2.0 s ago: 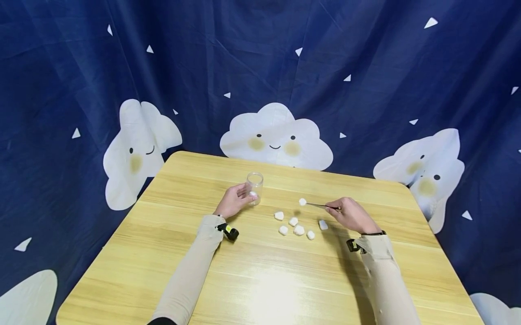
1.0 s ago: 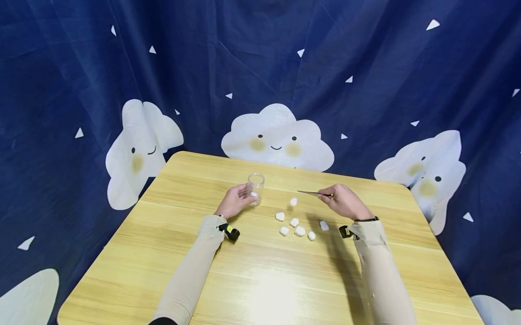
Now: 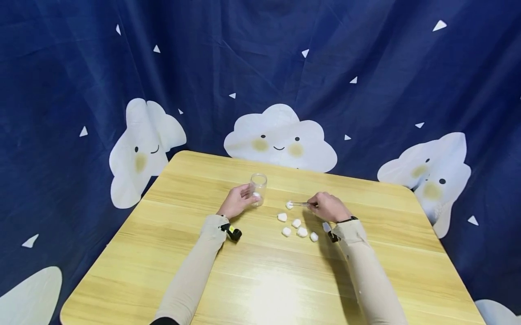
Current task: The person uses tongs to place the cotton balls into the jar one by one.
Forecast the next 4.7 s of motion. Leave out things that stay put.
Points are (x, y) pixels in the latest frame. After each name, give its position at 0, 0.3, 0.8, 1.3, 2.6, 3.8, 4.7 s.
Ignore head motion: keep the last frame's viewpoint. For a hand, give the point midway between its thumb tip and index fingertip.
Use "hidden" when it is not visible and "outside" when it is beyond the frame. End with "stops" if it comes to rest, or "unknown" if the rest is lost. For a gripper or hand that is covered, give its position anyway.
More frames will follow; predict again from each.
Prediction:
metal tweezers: (304, 203) (305, 205) (305, 202) (305, 197) (298, 179) (282, 175) (277, 179)
white cotton ball: (290, 205) (290, 205) (289, 204) (288, 198) (280, 180) (264, 175) (259, 179)
right hand: (309, 211) (307, 212) (306, 208) (306, 200) (298, 183) (281, 179) (276, 183)

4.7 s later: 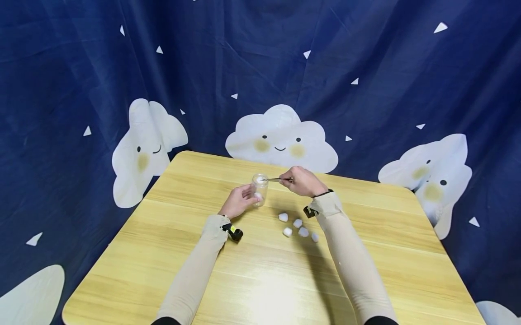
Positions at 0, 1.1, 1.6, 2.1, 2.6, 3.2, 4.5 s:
metal tweezers: (278, 180) (277, 180) (276, 181) (290, 184) (313, 195) (332, 205) (346, 229)
white cotton ball: (260, 180) (260, 183) (259, 195) stops
right hand: (277, 183) (276, 185) (276, 185) (291, 190) (314, 201) (334, 209) (347, 235)

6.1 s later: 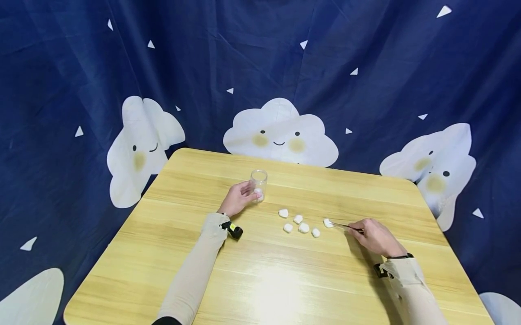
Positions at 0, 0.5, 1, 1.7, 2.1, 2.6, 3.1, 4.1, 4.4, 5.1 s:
metal tweezers: (347, 227) (346, 225) (346, 221) (342, 215) (338, 212) (333, 205) (329, 198) (321, 188) (318, 186) (312, 181)
white cotton ball: (328, 223) (327, 221) (326, 218) (324, 212) (320, 208) (313, 202) (309, 196) (301, 187) (299, 184) (292, 180)
right hand: (348, 230) (348, 228) (347, 225) (344, 219) (340, 215) (334, 209) (328, 201) (320, 192) (318, 191) (311, 186)

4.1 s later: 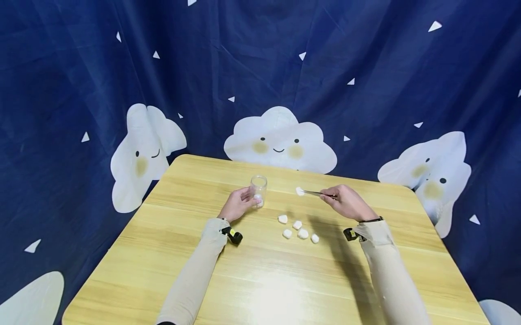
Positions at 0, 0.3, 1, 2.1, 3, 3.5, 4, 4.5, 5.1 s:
metal tweezers: (320, 193) (317, 191) (311, 186) (303, 185) (300, 185) (295, 181) (289, 180) (284, 180) (281, 180)
white cotton ball: (300, 191) (298, 189) (291, 184) (283, 182) (280, 184) (276, 181) (271, 179) (266, 180) (264, 180)
right hand: (319, 197) (317, 196) (310, 191) (302, 189) (298, 189) (294, 186) (288, 183) (284, 183) (282, 184)

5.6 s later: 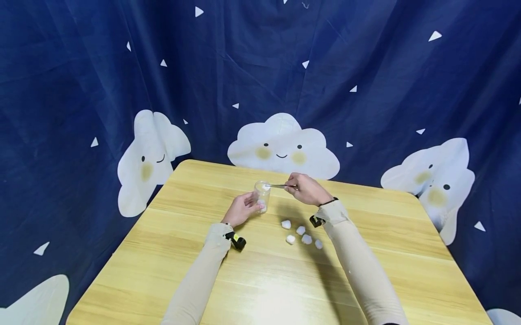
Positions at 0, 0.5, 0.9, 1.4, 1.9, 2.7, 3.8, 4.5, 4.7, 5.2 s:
metal tweezers: (282, 186) (281, 186) (281, 187) (288, 187) (298, 195) (314, 209) (320, 227) (319, 231) stops
white cotton ball: (266, 187) (263, 200) (263, 200) hidden hidden hidden hidden hidden hidden hidden
right hand: (283, 190) (282, 192) (283, 193) (289, 192) (299, 200) (315, 215) (321, 232) (321, 237) stops

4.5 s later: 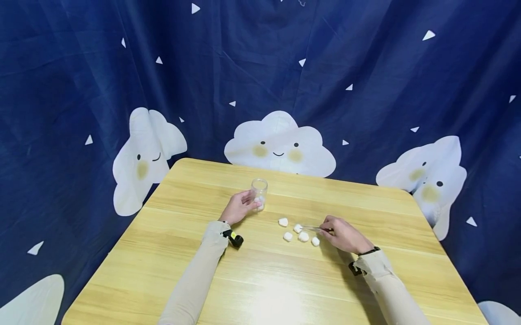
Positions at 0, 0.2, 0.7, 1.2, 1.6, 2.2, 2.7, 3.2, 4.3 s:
metal tweezers: (316, 228) (316, 229) (317, 229) (317, 229) (319, 228) (319, 226) (320, 224) (321, 219) (318, 207)
white cotton ball: (298, 228) (298, 228) (298, 229) (299, 228) (300, 227) (300, 226) (301, 223) (301, 218) (298, 206)
right hand: (318, 234) (318, 234) (319, 236) (320, 235) (321, 234) (322, 233) (323, 229) (324, 224) (321, 212)

